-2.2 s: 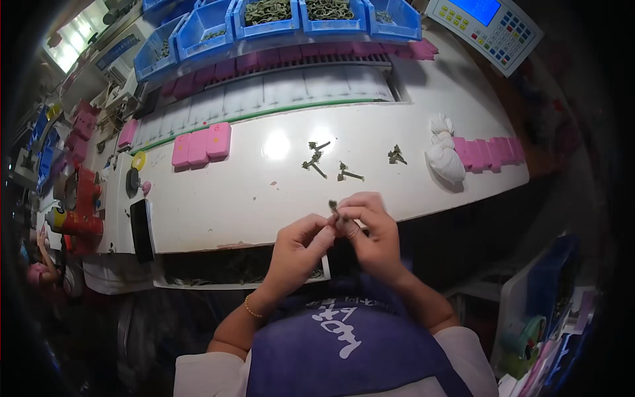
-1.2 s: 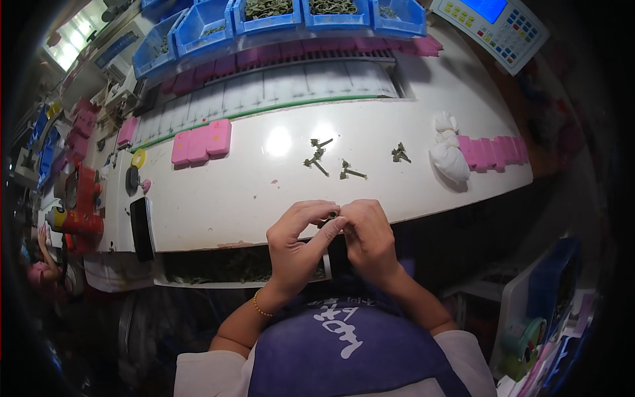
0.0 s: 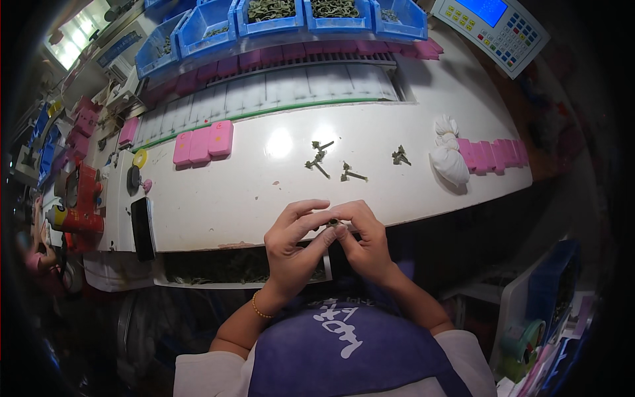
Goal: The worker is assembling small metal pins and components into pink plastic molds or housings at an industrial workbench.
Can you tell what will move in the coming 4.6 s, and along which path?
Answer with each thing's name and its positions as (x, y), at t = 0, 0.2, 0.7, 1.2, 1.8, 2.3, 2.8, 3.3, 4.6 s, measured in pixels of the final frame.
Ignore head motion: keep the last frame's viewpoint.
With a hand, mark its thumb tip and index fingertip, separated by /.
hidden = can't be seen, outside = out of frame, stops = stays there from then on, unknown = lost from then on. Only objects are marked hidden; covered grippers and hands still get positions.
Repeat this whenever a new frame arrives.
olive green T-shaped pin piece: (333, 222) (333, 222) (325, 218) (326, 218) (335, 216) (320, 216) (320, 215) (374, 173) (394, 158)
olive green T-shaped pin piece: (350, 173) (350, 173) (350, 173) (350, 173) (350, 173) (350, 173) (350, 173) (350, 173) (344, 199)
left hand: (337, 229)/(334, 214) (335, 228)/(332, 213) (324, 221)/(328, 205) (323, 223)/(315, 203) (335, 226)/(332, 200) (332, 219)/(326, 213) (332, 218)/(327, 213) (322, 215)/(316, 193) (331, 220)/(342, 228)
right hand: (331, 226)/(330, 215) (330, 227)/(329, 216) (339, 228)/(345, 223) (342, 228)/(347, 222) (357, 205)/(345, 215) (336, 222)/(323, 238) (338, 222)/(324, 238) (378, 190)/(380, 188) (347, 209)/(331, 214)

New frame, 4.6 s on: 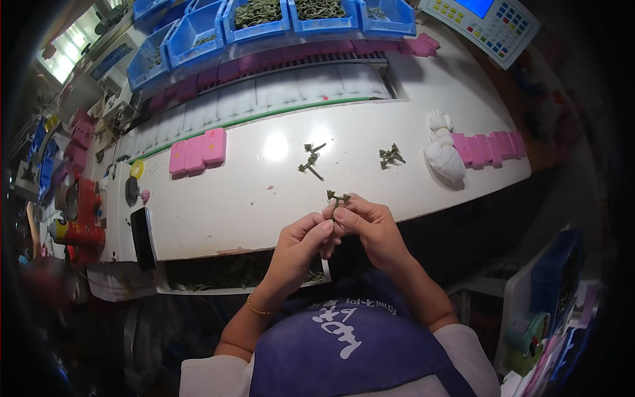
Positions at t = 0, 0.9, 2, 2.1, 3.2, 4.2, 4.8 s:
olive green T-shaped pin piece: (337, 200) (337, 209) (336, 207) (337, 209) (338, 215) (336, 215) (329, 212)
left hand: (326, 222)/(338, 230) (326, 230)/(322, 231) (329, 216)/(331, 204) (326, 215)/(327, 205) (330, 221)/(332, 213) stops
right hand: (341, 211)/(326, 216) (335, 222)/(334, 219) (348, 210)/(349, 206) (354, 207)/(358, 201) (342, 223)/(353, 212) (340, 225)/(348, 210) (351, 222)/(359, 202)

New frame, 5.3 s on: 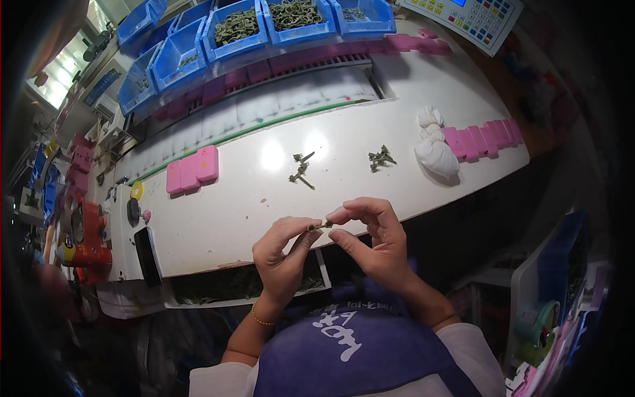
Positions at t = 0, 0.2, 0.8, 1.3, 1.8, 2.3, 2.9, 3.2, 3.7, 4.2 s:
olive green T-shaped pin piece: (320, 225) (317, 222) (315, 221) (316, 222) (319, 220) (321, 228) (343, 196) (368, 167) stops
olive green T-shaped pin piece: (300, 177) (300, 177) (300, 177) (300, 177) (300, 177) (300, 177) (300, 177) (300, 177) (300, 177) (297, 204)
left hand: (316, 230)/(314, 221) (313, 229)/(315, 224) (313, 225)/(314, 237) (313, 224)/(315, 239) (315, 224)/(319, 238) (321, 231)/(315, 229) (329, 233)/(324, 213) (328, 254)/(330, 221) (251, 230)/(258, 226) (295, 220)/(310, 220)
right hand: (334, 236)/(345, 205) (336, 234)/(344, 199) (334, 230)/(339, 203) (342, 221)/(345, 198) (344, 215)/(348, 192) (333, 232)/(341, 198) (353, 199)/(363, 171) (364, 192)/(375, 166) (306, 220)/(307, 208) (306, 208)/(298, 216)

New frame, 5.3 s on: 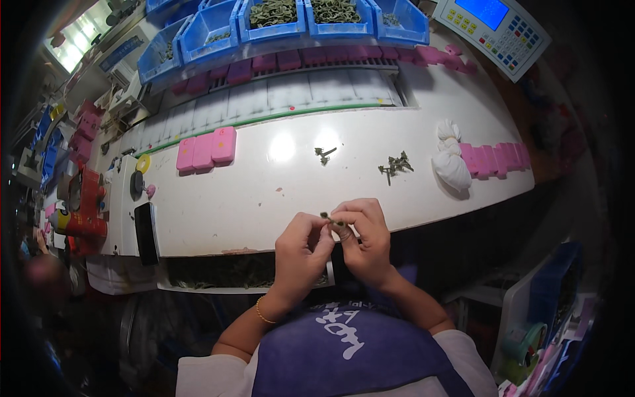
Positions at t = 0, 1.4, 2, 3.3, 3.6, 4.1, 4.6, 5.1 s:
olive green T-shaped pin piece: (332, 219) (339, 216) (334, 216) (347, 193) (386, 171) (387, 177) stops
olive green T-shaped pin piece: (323, 155) (323, 155) (323, 155) (323, 155) (323, 155) (318, 163) (333, 196) (340, 201)
left hand: (332, 226)/(327, 229) (335, 224)/(336, 205) (330, 223)/(332, 210) (328, 218)/(327, 198) (320, 216)/(319, 201) (306, 202)/(316, 200) (326, 212)/(335, 214) (328, 218)/(333, 225)
right hand: (332, 225)/(333, 220) (338, 221)/(338, 212) (334, 225)/(335, 218) (356, 202)/(358, 196) (383, 168)/(385, 160) (324, 172)/(322, 169) (340, 199)/(320, 199) (341, 214)/(330, 210)

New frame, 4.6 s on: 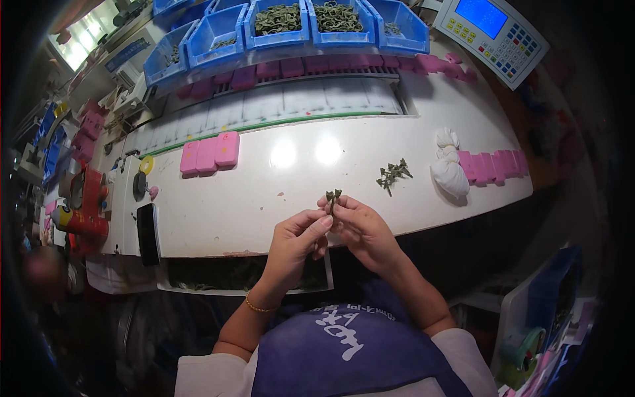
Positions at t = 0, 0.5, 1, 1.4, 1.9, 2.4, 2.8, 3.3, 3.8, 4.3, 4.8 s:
olive green T-shaped pin piece: (332, 201) (339, 207) (347, 213) (347, 209) (342, 220) (351, 216) (352, 219) (359, 220) (354, 229) (352, 231) (354, 237)
left hand: (325, 217)/(334, 219) (327, 223)/(332, 230) (330, 239)/(326, 234) (304, 266)/(298, 262) (341, 233)/(341, 211) (346, 226)/(346, 214) (355, 225)/(357, 215) (351, 232)/(349, 211) (352, 249)/(353, 240) (352, 247)/(352, 238) (351, 244)/(354, 232)
right hand: (339, 205)/(320, 205) (340, 219)/(329, 215) (334, 230)/(333, 226) (339, 217)/(338, 216) (347, 224)/(348, 215) (354, 220)/(359, 213) (362, 221)/(371, 214) (366, 221)/(373, 215) (366, 230)/(370, 223) unknown

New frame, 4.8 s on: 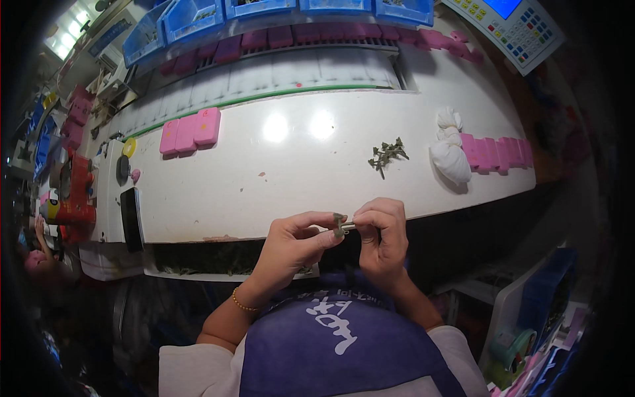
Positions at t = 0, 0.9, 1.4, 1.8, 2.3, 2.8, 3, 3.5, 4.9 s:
olive green T-shaped pin piece: (388, 149) (388, 149) (388, 149) (388, 149) (388, 149) (362, 178) (352, 190) (326, 218) (306, 208)
olive green T-shaped pin piece: (380, 154) (380, 154) (385, 160) (368, 189) (392, 160) (374, 183) (366, 192) (344, 218) (356, 180)
olive green T-shaped pin piece: (378, 166) (378, 166) (378, 166) (378, 166) (378, 166) (363, 190) (357, 200) (341, 225) (341, 208)
olive green T-shaped pin piece: (340, 225) (323, 202) (318, 182) (318, 184) (318, 184) (316, 204) (315, 212) (312, 232) (296, 228)
olive green T-shaped pin piece: (400, 149) (400, 149) (400, 149) (400, 149) (400, 149) (365, 177) (351, 188) (316, 215) (302, 214)
left hand: (337, 233)/(342, 219) (320, 201)/(323, 206) (313, 188)/(305, 169) (362, 205)/(362, 196) (361, 229)/(363, 232) (331, 229)/(355, 222) (331, 228)/(351, 223) (327, 189)/(362, 172) (307, 179)/(349, 164)

